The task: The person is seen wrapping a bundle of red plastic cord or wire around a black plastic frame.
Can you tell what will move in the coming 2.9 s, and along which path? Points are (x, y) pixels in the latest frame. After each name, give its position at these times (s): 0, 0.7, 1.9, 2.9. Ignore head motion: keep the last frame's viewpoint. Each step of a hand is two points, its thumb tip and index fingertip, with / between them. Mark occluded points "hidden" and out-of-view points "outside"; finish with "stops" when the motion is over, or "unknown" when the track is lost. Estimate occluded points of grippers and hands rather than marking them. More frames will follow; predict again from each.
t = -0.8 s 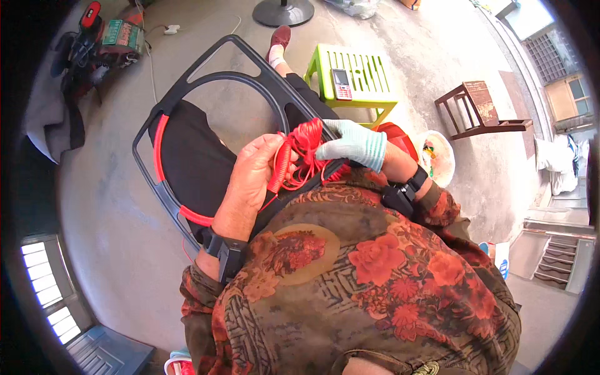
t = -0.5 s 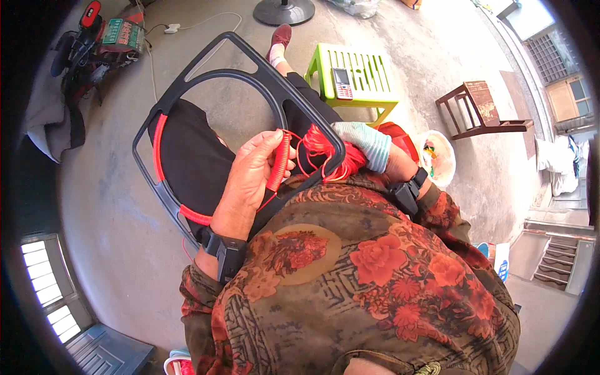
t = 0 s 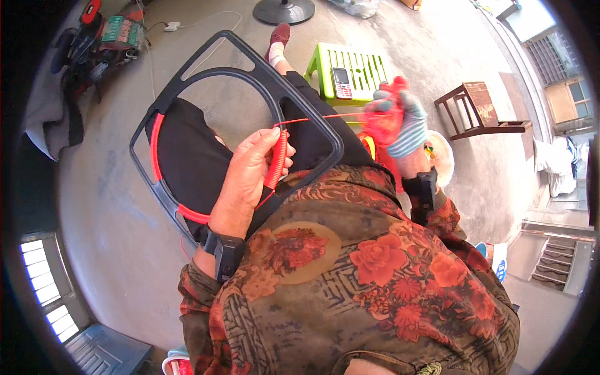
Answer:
black plastic frame: (231, 140) (229, 142) (237, 126) (233, 130)
bundle of red cord: (385, 116) (351, 132) (352, 138) (348, 136)
left hand: (273, 130)/(282, 137) (273, 135)/(291, 142) (268, 224)/(290, 191) (236, 148)/(241, 161)
right hand: (407, 93)/(388, 85) (324, 146)/(335, 148) (330, 156)/(346, 148) (324, 154)/(337, 151)

